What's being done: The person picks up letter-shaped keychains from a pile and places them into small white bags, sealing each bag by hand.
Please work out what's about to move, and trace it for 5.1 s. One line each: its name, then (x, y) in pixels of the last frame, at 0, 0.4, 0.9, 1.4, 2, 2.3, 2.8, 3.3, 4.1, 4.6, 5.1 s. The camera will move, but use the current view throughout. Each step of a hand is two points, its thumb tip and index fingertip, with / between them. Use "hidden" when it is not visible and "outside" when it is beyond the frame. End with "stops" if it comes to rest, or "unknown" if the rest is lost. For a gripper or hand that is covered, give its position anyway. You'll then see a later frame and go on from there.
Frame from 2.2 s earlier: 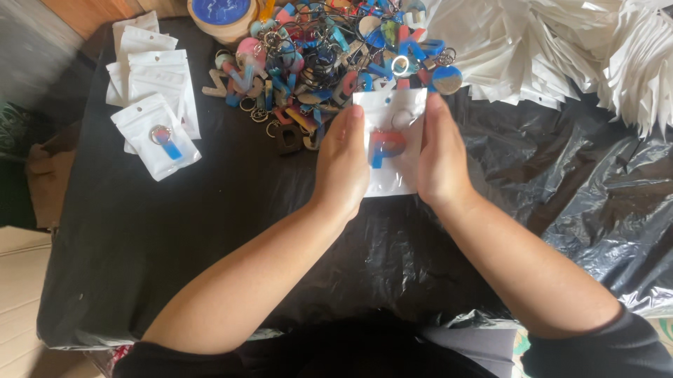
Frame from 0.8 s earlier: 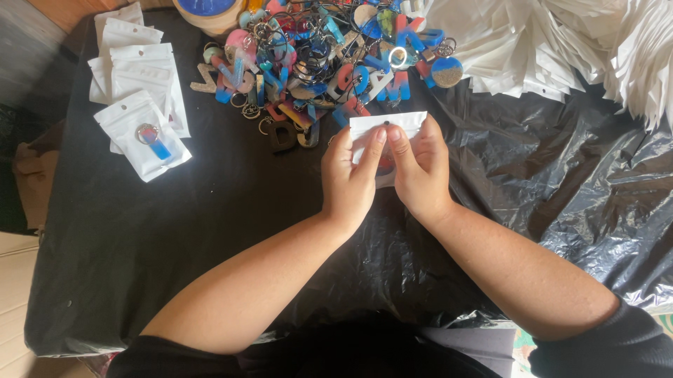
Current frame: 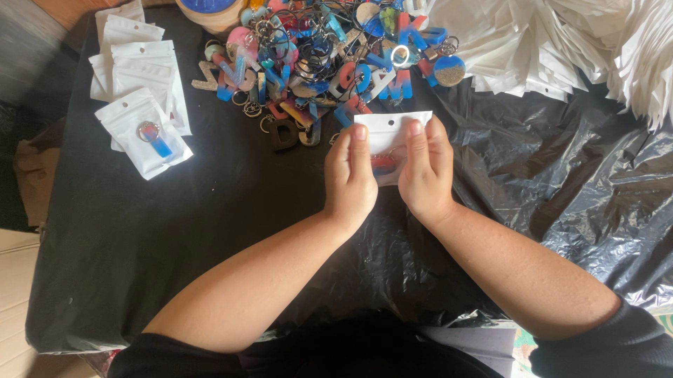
white bag with red and blue P keychain: (389, 150) (389, 152) (389, 152) (391, 131) (140, 128) (142, 139) (142, 142) (144, 149) stops
left hand: (364, 131)/(381, 137) (353, 132)/(378, 140) (353, 133)/(378, 139) (392, 131)/(383, 117) (137, 120)/(105, 91) (137, 129)/(100, 108) (137, 132)/(80, 95) (155, 52)/(112, 37) (332, 99)/(325, 112) (334, 103)/(328, 114) (335, 105)/(329, 119)
right hand: (419, 121)/(397, 128) (437, 130)/(405, 142) (436, 128)/(403, 142) (449, 114)/(416, 102) (425, 127)/(384, 144) (422, 127)/(382, 150) (421, 118)/(390, 143) (405, 122)/(393, 141) (453, 85)/(471, 66) (499, 64)/(513, 65) (505, 64)/(508, 65)

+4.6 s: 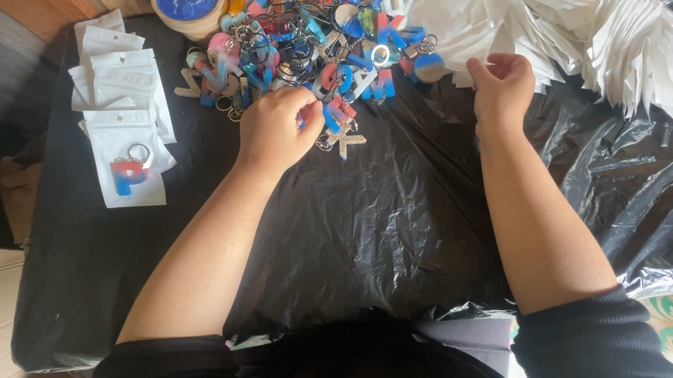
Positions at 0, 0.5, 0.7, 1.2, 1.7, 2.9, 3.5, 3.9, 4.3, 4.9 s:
small white zip bag: hidden hidden (481, 45) (478, 16) (322, 98) (360, 168) (351, 165) (350, 170) (340, 169) (336, 176)
left hand: (315, 104)/(310, 115) (316, 106)/(311, 120) (317, 106)/(312, 121) (322, 105)/(318, 120) (320, 82)/(314, 70) (355, 112)/(389, 107) (364, 135)/(372, 124) (352, 124)/(364, 118) (354, 116)/(362, 117) (366, 127)/(360, 107)
right hand: (476, 60)/(490, 60) (481, 59)/(485, 60) (496, 57)/(497, 60) (497, 44)/(503, 49) (380, 126)/(385, 124) (371, 121)/(378, 120) (373, 122)/(377, 124) (371, 132)/(372, 127) (361, 151)/(367, 140) (362, 142)/(361, 140)

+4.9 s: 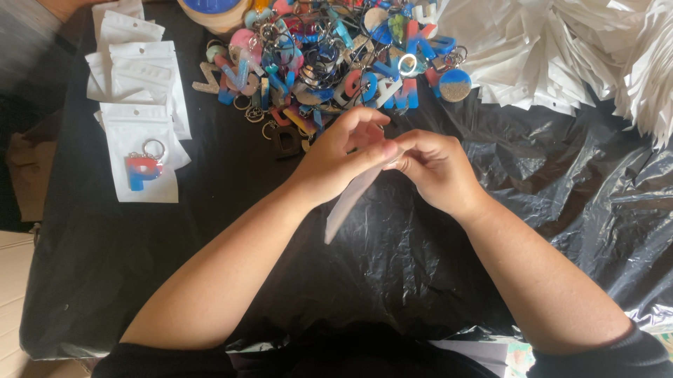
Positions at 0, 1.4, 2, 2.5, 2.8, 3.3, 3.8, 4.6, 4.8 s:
small white zip bag: (355, 192) (374, 194) (362, 168) (306, 125) (309, 129) (340, 147) (342, 147) (349, 156) (343, 152)
blue and gold K keychain: hidden hidden hidden (361, 152) (372, 155) (391, 145) (436, 115) (404, 134) (407, 135)
left hand: (394, 149)/(385, 123) (387, 141)/(400, 155) (373, 133)/(393, 137) (277, 93)/(325, 72) (281, 94)/(331, 77) (330, 107)/(370, 102) (333, 109)/(372, 105) (349, 113)/(383, 118) (331, 109)/(376, 109)
right hand: (384, 159)/(384, 157) (391, 168)/(390, 179) (429, 131)/(420, 113) (369, 176)/(365, 150) (365, 184)/(382, 169) (404, 141)/(387, 125) (448, 101)/(438, 96) (413, 120)/(409, 118) (415, 119)/(417, 111)

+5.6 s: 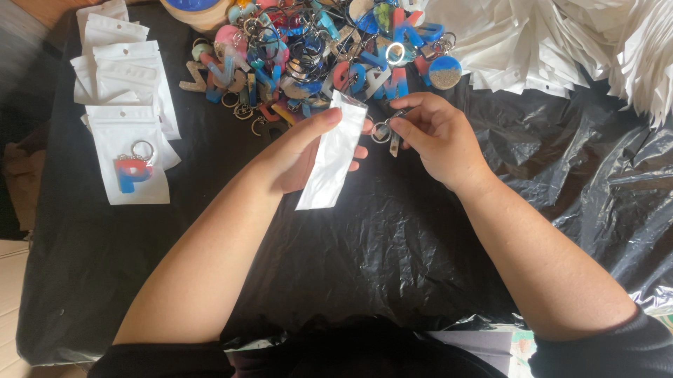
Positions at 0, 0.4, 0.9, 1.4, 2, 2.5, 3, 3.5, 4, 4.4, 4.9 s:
small white zip bag: (333, 152) (327, 145) (333, 150) (338, 145) (360, 166) (367, 175) (362, 177) (358, 174) (357, 160) (357, 164) (362, 180)
blue and gold K keychain: (394, 135) (386, 146) (376, 161) (399, 109) (416, 95) (396, 116) (388, 135) (380, 150) (372, 135) (367, 147) (362, 182)
left hand: (343, 110)/(368, 122) (344, 92)/(367, 117) (341, 105)/(365, 122) (329, 100)/(373, 108) (352, 119)/(402, 142) (361, 138)/(402, 140) (360, 145)/(395, 138) (360, 149)/(394, 140) (346, 124)/(386, 123) (347, 120)/(391, 126) (365, 142)/(398, 158)
right hand: (395, 122)/(396, 104) (386, 138)/(382, 123) (375, 147)/(377, 127) (420, 97)/(418, 103) (436, 80)/(434, 91) (418, 97)/(416, 102) (401, 116)/(400, 115) (394, 137)/(394, 127) (389, 144)/(382, 112) (392, 138)/(384, 133) (412, 141)/(373, 170)

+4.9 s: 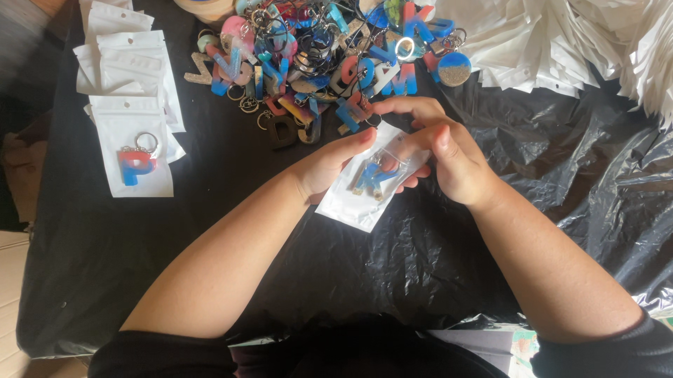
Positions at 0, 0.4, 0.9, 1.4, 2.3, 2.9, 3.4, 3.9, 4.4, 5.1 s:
small white zip bag: (371, 176) (368, 177) (394, 161) (395, 141) (400, 143) (398, 146) (398, 148) (399, 149) (401, 143) (128, 116)
blue and gold K keychain: (372, 178) (366, 189) (388, 173) (384, 160) (394, 166) (393, 170) (387, 173) (388, 176) (393, 168) (140, 158)
left hand: (376, 137)/(409, 154) (385, 137)/(409, 155) (388, 133)/(406, 141) (377, 118)/(396, 116) (405, 135)/(396, 126) (398, 140)/(394, 124) (360, 137)/(388, 130) (356, 142)/(388, 133) (404, 135)/(399, 124) (107, 94)/(89, 75)
right hand: (426, 137)/(382, 166) (416, 148)/(378, 185) (404, 127)/(413, 152) (448, 96)/(434, 78) (414, 121)/(406, 119) (404, 125)/(406, 130) (448, 126)/(420, 149) (450, 128)/(425, 158) (448, 120)/(425, 146) (456, 118)/(409, 127)

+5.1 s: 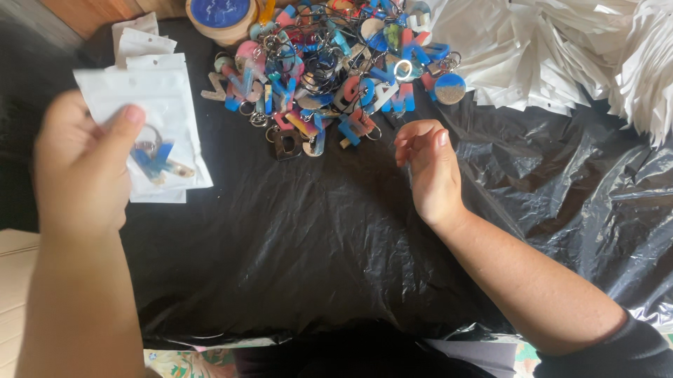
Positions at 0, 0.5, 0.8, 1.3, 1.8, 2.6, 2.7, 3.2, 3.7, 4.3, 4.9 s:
white bag with red and blue P keychain: (158, 196) (158, 196) (158, 196) (175, 113) (174, 90) (165, 105) stops
small white zip bag: (149, 129) (144, 165) (146, 157) (139, 125) (139, 99) (135, 112) stops
blue and gold K keychain: (160, 163) (156, 181) (138, 128) stops
small white zip bag: hidden hidden hidden hidden hidden hidden hidden (496, 58) (509, 34) (407, 66) (368, 178)
left hand: (133, 110)/(119, 93) (133, 160)/(66, 146) (200, 175)/(140, 147) (189, 135)/(155, 104) (184, 117)/(153, 82) (342, 165)/(319, 114) (390, 191)/(382, 148) (404, 212)/(409, 198) (393, 203)/(397, 194) (371, 172)/(357, 146) (341, 157)/(351, 161)
right hand: (443, 132)/(402, 141) (443, 133)/(394, 144) (439, 133)/(393, 146) (431, 134)/(384, 150) (429, 134)/(382, 152) (451, 99)/(446, 91) (471, 89)/(467, 79) (504, 89)/(502, 74) (542, 73)/(544, 49) (478, 101)/(464, 83) (367, 174)/(378, 168)

